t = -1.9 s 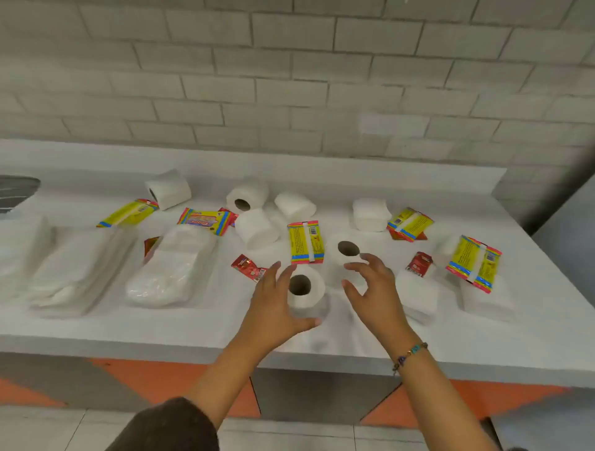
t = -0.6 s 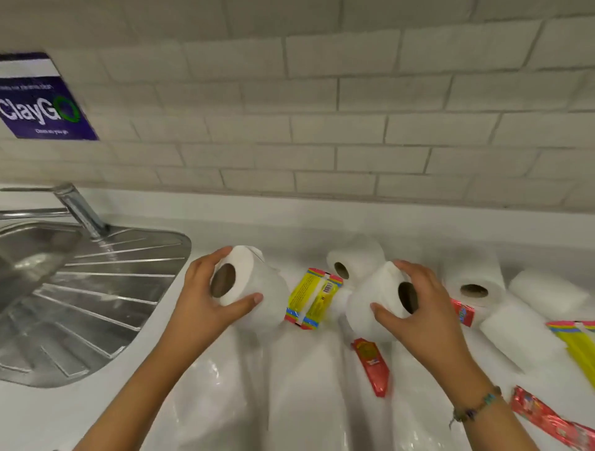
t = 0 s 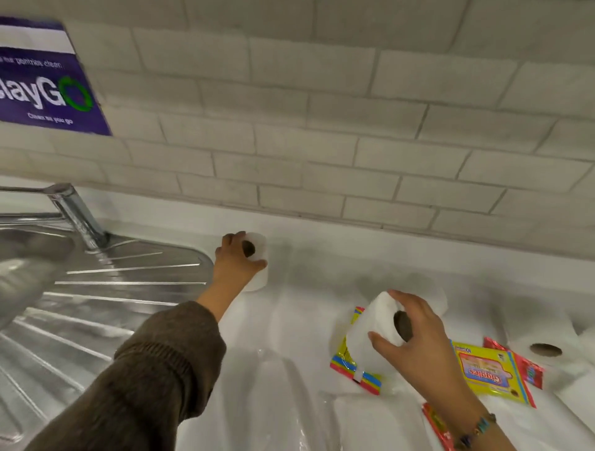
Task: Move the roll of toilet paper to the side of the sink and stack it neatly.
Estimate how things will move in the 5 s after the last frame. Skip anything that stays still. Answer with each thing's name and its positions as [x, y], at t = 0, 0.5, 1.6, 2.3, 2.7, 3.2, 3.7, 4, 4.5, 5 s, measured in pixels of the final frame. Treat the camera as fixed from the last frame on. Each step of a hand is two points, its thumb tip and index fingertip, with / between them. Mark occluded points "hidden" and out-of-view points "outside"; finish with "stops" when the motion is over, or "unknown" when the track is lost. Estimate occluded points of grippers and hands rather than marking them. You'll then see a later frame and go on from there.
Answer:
toilet paper roll: [379, 330] [311, 273] [298, 270] stops
toilet paper roll: [423, 293] [423, 293] [423, 293] [423, 293] [426, 304] [415, 291] [271, 215] [241, 222] [238, 232] [232, 232]
toilet paper roll: [541, 333] [541, 333] [541, 333] [541, 333] [534, 310] [537, 335] [398, 301] [352, 268] [296, 235] [299, 235]
left hand: [267, 262]/[243, 233] [255, 261]/[246, 240] [321, 301]/[331, 292] [505, 352]/[512, 344] [453, 328]/[442, 300] [445, 318]/[400, 277] [282, 225]/[250, 181] [251, 231]/[231, 191] [240, 235]/[220, 203] [285, 255]/[291, 243]
right hand: [370, 337]/[386, 293] [302, 268]/[313, 238] [381, 310]/[386, 291] [532, 339]/[567, 318] [536, 330]/[575, 302] [544, 360]/[591, 327] [394, 312]/[434, 277] [339, 273]/[368, 235] [278, 235]/[293, 208] [326, 266]/[345, 240]

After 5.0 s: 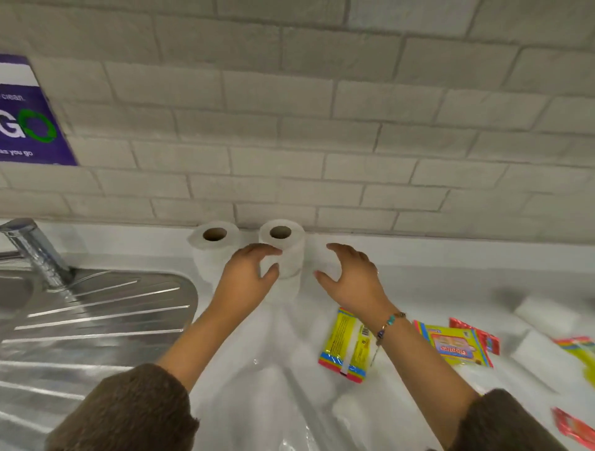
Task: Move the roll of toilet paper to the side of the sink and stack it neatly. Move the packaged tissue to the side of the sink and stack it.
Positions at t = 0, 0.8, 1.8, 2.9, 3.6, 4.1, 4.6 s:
plastic-wrapped tissue pack: [377, 423] [377, 423] [397, 450] [365, 277] [366, 294] stops
plastic-wrapped tissue pack: [483, 381] [483, 381] outside [501, 321] [416, 263] [348, 269] [377, 278]
plastic-wrapped tissue pack: [260, 409] [260, 409] [260, 409] [260, 409] [260, 409] [260, 409] [261, 432]
left hand: [277, 264]/[281, 251] [496, 405]/[500, 393] outside [384, 275]/[376, 279] [365, 284]/[357, 275] [320, 295]/[323, 283] [309, 385]/[270, 378]
right hand: [316, 269]/[329, 244] [531, 423]/[528, 389] outside/[522, 391] [517, 316]/[533, 281] [438, 248]/[422, 226] [367, 254]/[350, 241] [409, 350]/[390, 340]

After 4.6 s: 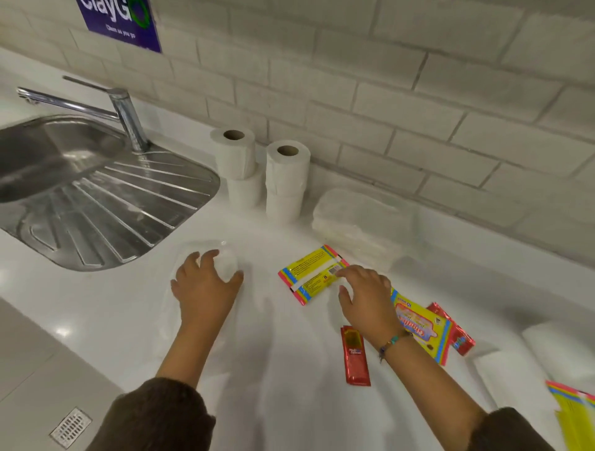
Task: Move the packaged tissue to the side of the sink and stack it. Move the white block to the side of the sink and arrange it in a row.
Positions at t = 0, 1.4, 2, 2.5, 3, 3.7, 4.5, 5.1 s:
plastic-wrapped tissue pack: [205, 293] [370, 215] [368, 206] stops
white tissue block: [513, 383] [513, 383] [513, 383] [513, 383] [513, 383] [521, 386] [478, 274] [454, 268]
white tissue block: [561, 349] [561, 349] [561, 349] [561, 349] [561, 349] [557, 349] [593, 365] [534, 313]
left hand: [240, 269]/[215, 252] [343, 221]/[396, 192] [351, 214]/[392, 183] [397, 262]/[434, 208] [493, 377]/[521, 336] [523, 433]/[537, 371] [498, 295]/[475, 274] [476, 293]/[437, 262]
right hand: [343, 289]/[335, 277] [428, 309]/[423, 296] [424, 308]/[422, 294] [458, 336]/[454, 320] [557, 398]/[549, 376] [570, 359]/outside outside [544, 308]/[563, 293]

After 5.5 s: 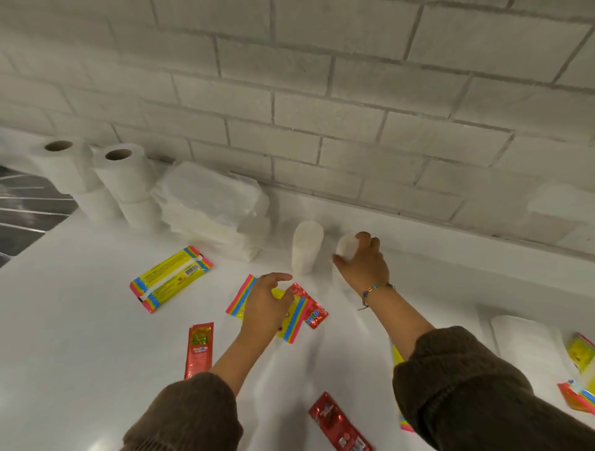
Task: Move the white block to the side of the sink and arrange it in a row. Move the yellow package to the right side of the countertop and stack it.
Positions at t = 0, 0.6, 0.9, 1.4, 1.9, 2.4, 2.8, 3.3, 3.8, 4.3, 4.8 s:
white tissue block: [530, 349] [530, 349] [530, 349] [521, 339] [462, 295] [403, 274] [398, 271] [393, 276] stops
yellow wipes package: [401, 381] [401, 381] [429, 389] [438, 381] [408, 332] [360, 337] [363, 342] [455, 366] [482, 329] [473, 312] [471, 298]
yellow wipes package: [583, 367] [583, 367] [583, 367] [583, 367] [583, 367] [583, 367] [583, 367] [583, 367] [583, 367] [593, 375] [587, 364]
left hand: [290, 288]/[290, 276] [382, 365]/[390, 354] [440, 392]/[411, 346] [462, 404]/[421, 329] [418, 335]/[396, 296] [366, 340]/[349, 302] [368, 342]/[352, 303] [461, 369]/[454, 336] [485, 332]/[489, 308] [490, 348]/[473, 327] [493, 334]/[472, 307]
right hand: [335, 256]/[357, 238] [448, 360]/[463, 347] [520, 384]/[539, 376] [515, 359]/[555, 353] [478, 304]/[498, 276] [400, 272]/[413, 256] [399, 267]/[420, 251] [528, 343]/[543, 324] outside [591, 405]/[590, 378] [591, 395]/[583, 370]

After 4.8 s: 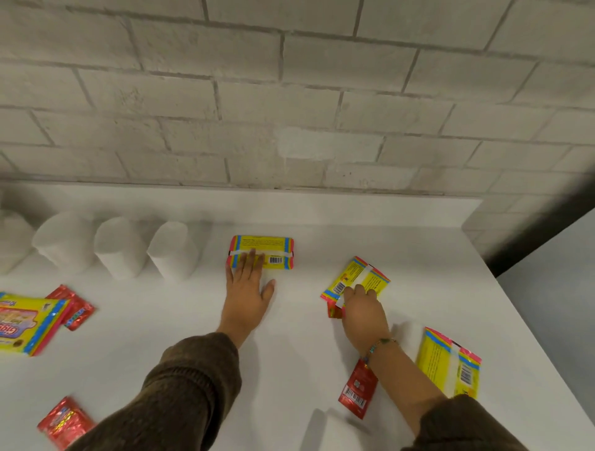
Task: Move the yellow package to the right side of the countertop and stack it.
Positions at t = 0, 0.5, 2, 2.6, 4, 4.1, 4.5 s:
white tissue block: [409, 338] [409, 338] [409, 338] [418, 349] [111, 266] [111, 258] [89, 234]
yellow wipes package: [355, 284] [334, 236] [259, 252] [259, 252] [259, 252] [259, 252] hidden
yellow wipes package: [449, 365] [449, 365] [437, 366] [524, 365] [248, 228] [253, 234] [259, 247]
left hand: [271, 281]/[262, 261] [220, 298]/[225, 283] [342, 335]/[354, 323] [434, 362]/[398, 337] [99, 274]/[73, 254] [100, 262]/[76, 243] [81, 236]/[47, 217]
right hand: [350, 309]/[349, 290] [341, 244]/[343, 245] [434, 390]/[447, 359] [548, 380]/[538, 359] [255, 232]/[257, 215] [249, 237]/[254, 214] [254, 238]/[256, 225]

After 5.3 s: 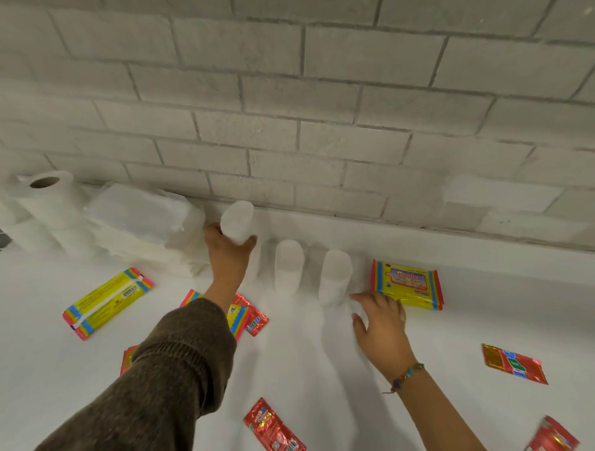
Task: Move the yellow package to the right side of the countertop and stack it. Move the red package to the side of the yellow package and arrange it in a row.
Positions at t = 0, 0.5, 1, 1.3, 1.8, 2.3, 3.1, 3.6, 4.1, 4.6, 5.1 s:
yellow wipes package: [232, 316] [232, 316] [208, 325] [228, 337] [427, 284] [406, 281] [418, 282] stops
red sachet: [272, 428] [272, 428] [272, 412] [324, 376] [488, 376] [569, 381] [570, 372] [511, 320] [511, 308] stops
red sachet: [514, 364] [514, 364] [514, 364] [514, 364] [514, 364] [514, 364] [492, 349] [481, 309] [489, 306] stops
red sachet: [552, 436] [552, 436] [552, 436] [552, 436] [552, 436] [552, 436] [552, 436] [552, 436] [552, 436] outside [408, 383]
left hand: [258, 236]/[224, 227] [246, 303]/[224, 278] [223, 362]/[217, 318] [231, 355]/[239, 326] [422, 300]/[432, 279] [429, 311]/[432, 291] [525, 389]/[504, 354] [512, 346]/[491, 315] [508, 340]/[490, 310] [442, 412]/[452, 397] [300, 383]/[306, 365]
right hand: [356, 317]/[350, 300] [309, 363]/[306, 341] [284, 421]/[276, 401] [336, 383]/[328, 379] [504, 392]/[491, 376] outside/[568, 370] outside/[583, 377] [506, 354]/[507, 320] [528, 366]/[520, 311] outside/[538, 444] [414, 386]/[408, 382]

